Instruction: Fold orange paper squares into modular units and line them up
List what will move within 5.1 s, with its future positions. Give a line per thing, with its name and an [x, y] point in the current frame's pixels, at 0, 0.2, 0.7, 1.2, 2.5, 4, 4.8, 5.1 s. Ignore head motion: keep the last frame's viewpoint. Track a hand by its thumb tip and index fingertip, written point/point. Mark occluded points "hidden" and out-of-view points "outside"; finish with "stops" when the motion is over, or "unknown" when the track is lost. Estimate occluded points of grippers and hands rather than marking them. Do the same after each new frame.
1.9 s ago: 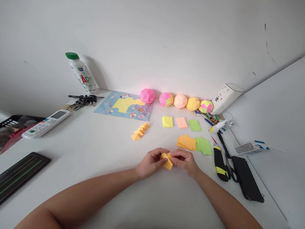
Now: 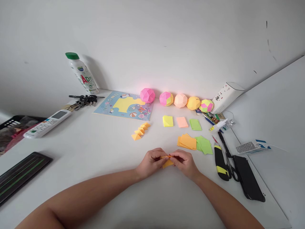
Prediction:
left hand: [168, 158]/[171, 160] [168, 158]/[171, 161] [168, 159]/[170, 162] [168, 158]/[171, 160] [167, 158]/[172, 159] [168, 159]/[167, 164] [169, 159]/[167, 165] [168, 159]/[164, 166]
right hand: [171, 158]/[169, 157] [171, 158]/[169, 159] [170, 160]/[168, 160] [171, 158]/[170, 159] [172, 158]/[171, 158] [170, 159]/[170, 160] [171, 159]/[173, 161] [174, 157]/[176, 160]

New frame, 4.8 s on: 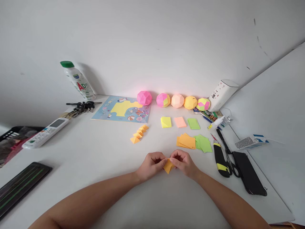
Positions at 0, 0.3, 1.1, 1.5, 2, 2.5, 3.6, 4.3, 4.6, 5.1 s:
orange paper square: [168, 165] [171, 164] [167, 159] [167, 159] [167, 159] [167, 160] [167, 161] [167, 161] [167, 161] [165, 159]
left hand: [168, 159]/[166, 166] [167, 160]/[163, 167] [167, 156]/[167, 163] [167, 157]/[166, 151] [167, 158]/[166, 151] [167, 158]/[166, 151] [167, 158]/[167, 152] [167, 158]/[167, 152] [167, 158]/[167, 152] [164, 152]/[167, 151]
right hand: [171, 159]/[172, 161] [173, 158]/[175, 160] [169, 170]/[168, 169] [179, 152]/[180, 152] [179, 152]/[179, 154] [177, 155]/[180, 158] [176, 162]/[177, 167] [177, 164]/[178, 171] [177, 165]/[179, 172] [177, 157]/[170, 155]

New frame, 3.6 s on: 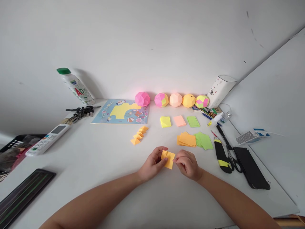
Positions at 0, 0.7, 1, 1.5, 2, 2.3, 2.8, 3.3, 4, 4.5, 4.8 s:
left hand: [168, 157]/[167, 151] [167, 157]/[168, 151] [167, 157]/[168, 151] [164, 152]/[168, 150] [163, 153]/[168, 150] [167, 157]/[167, 146] stops
right hand: [177, 160]/[178, 165] [177, 163]/[179, 169] [177, 163]/[180, 170] [177, 156]/[170, 154] [173, 158]/[174, 160] [173, 155]/[172, 157] [172, 156]/[172, 161] [172, 156]/[171, 156] [172, 157]/[171, 155] [172, 158]/[169, 157] [171, 162]/[168, 156]

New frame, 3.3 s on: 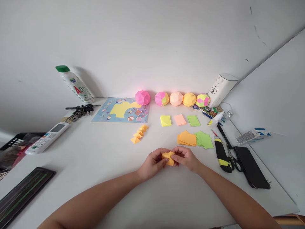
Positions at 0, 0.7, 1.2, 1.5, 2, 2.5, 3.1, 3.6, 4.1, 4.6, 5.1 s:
left hand: [169, 159]/[171, 153] [169, 159]/[171, 154] [169, 158]/[170, 152] [169, 157]/[169, 152] [168, 157]/[172, 158] [168, 157]/[172, 158] [169, 158]/[168, 161] [169, 157]/[168, 163] [166, 154]/[165, 159] [166, 151]/[167, 160] [165, 150]/[167, 160]
right hand: [172, 156]/[171, 155] [172, 156]/[171, 154] [172, 157]/[169, 156] [171, 161]/[168, 155] [171, 157]/[171, 156] [171, 158]/[172, 160] [171, 159]/[171, 163] [171, 158]/[172, 163] [177, 152]/[178, 158] [171, 163]/[170, 158] [173, 161]/[170, 158]

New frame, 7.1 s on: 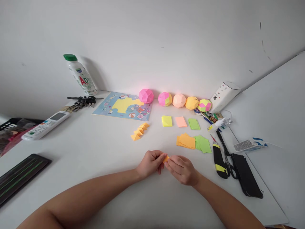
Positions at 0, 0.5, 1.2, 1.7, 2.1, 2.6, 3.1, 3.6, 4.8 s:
left hand: [167, 153]/[165, 163] [167, 154]/[166, 162] [168, 157]/[173, 160] [170, 161]/[174, 160] [168, 159]/[168, 154] [167, 159]/[169, 154] [169, 158]/[169, 162] [170, 160]/[170, 164] [168, 155]/[166, 161]
right hand: [170, 163]/[163, 167] [169, 164]/[162, 165] [170, 158]/[168, 161] [169, 157]/[171, 158] [169, 157]/[169, 158] [170, 156]/[169, 159] [170, 157]/[170, 160] [170, 156]/[170, 161] [171, 159]/[171, 162]

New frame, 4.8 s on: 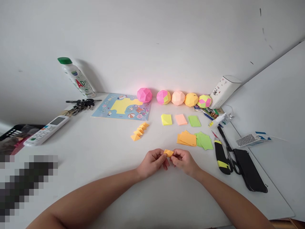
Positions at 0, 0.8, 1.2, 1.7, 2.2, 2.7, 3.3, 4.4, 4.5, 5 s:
left hand: [168, 154]/[167, 160] [167, 153]/[171, 154] [168, 155]/[172, 151] [168, 156]/[173, 153] [168, 156]/[171, 153] [168, 157]/[172, 153] [169, 158]/[174, 153] [169, 160]/[174, 155] [169, 159]/[174, 154] [170, 159]/[171, 156]
right hand: [172, 158]/[172, 161] [173, 160]/[168, 163] [172, 160]/[169, 160] [171, 158]/[170, 159] [173, 155]/[174, 153] [170, 158]/[171, 164] [170, 161]/[170, 161] stops

